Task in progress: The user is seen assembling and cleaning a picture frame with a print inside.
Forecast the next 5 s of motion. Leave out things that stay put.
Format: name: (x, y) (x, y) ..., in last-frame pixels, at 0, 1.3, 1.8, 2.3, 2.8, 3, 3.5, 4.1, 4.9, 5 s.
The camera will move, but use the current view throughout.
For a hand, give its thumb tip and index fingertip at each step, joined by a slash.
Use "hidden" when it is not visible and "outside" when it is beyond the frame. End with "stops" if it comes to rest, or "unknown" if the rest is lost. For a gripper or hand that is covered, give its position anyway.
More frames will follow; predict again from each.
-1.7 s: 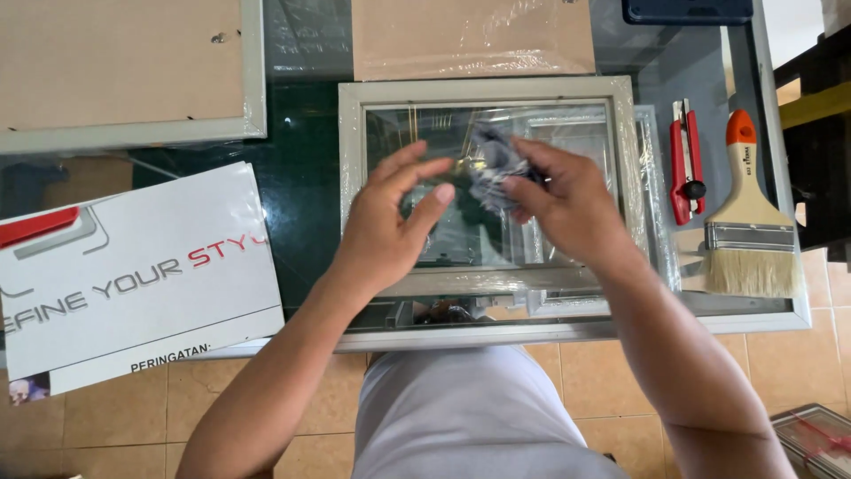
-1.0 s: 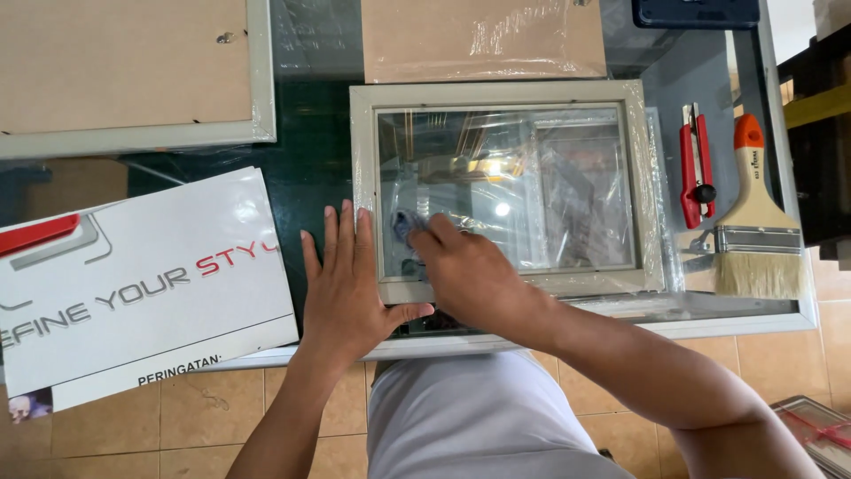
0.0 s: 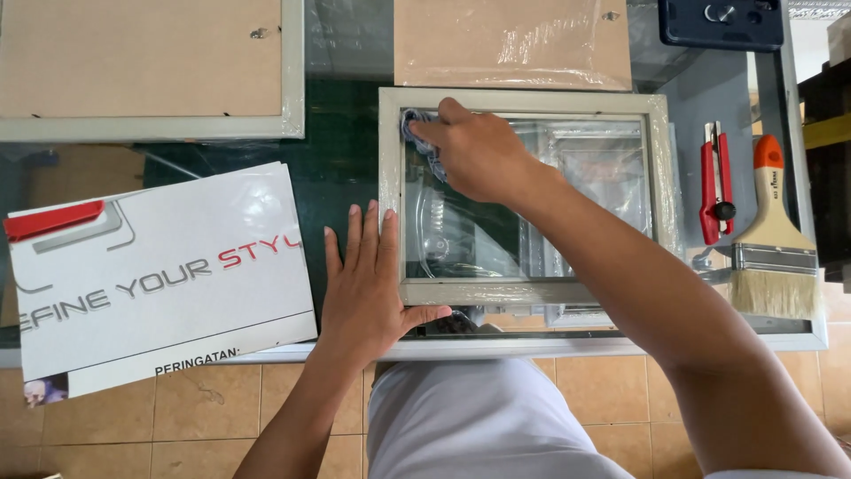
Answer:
blue-grey cleaning cloth: (422, 140) (412, 229) (467, 152) (418, 245) (408, 136) (472, 143) (639, 163) (652, 278) (445, 225) (542, 201)
left hand: (452, 315)/(385, 215) (449, 287)/(376, 190) (441, 300)/(381, 202) (439, 308)/(386, 209) (452, 326)/(386, 229) stops
right hand: (452, 153)/(415, 123) (437, 245)/(404, 227) (494, 164)/(466, 129) (451, 264)/(409, 243) (425, 174)/(412, 133) (490, 175)/(474, 136) (659, 175)/(643, 151) (688, 287)/(641, 269) (451, 222)/(448, 202) (543, 198)/(543, 170)

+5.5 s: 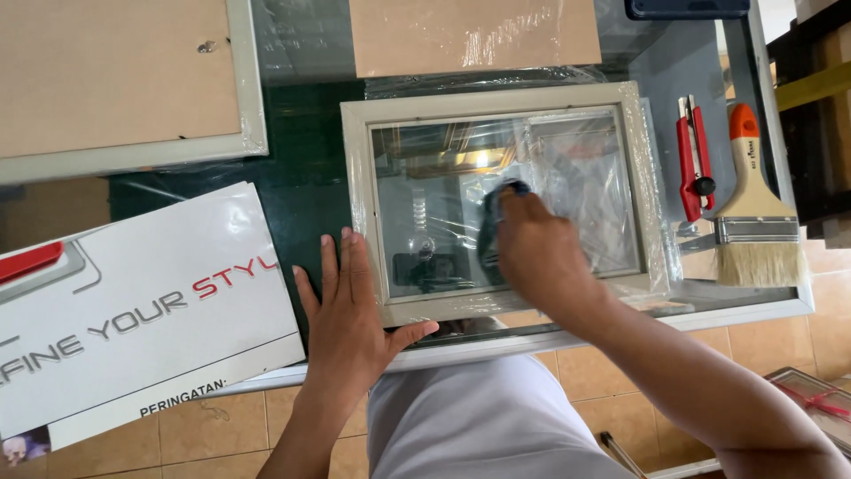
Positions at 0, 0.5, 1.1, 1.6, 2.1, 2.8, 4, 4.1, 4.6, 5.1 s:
blue-grey cleaning cloth: (499, 213) (600, 192) (398, 210) (484, 165) (397, 237) (384, 131) (640, 280) (650, 290) (463, 212) (611, 154)
left hand: (437, 331)/(352, 238) (436, 333)/(347, 236) (436, 334)/(360, 238) (436, 335)/(361, 240) (431, 332)/(358, 238) (356, 128)/(367, 98) (367, 126)/(361, 98) stops
right hand: (507, 226)/(509, 201) (613, 197)/(611, 162) (413, 212)/(396, 190) (492, 191)/(488, 150) (431, 254)/(389, 234) (405, 170)/(386, 128) (653, 285)/(630, 259) (660, 286)/(642, 267) (479, 249)/(465, 216) (607, 182)/(611, 159)

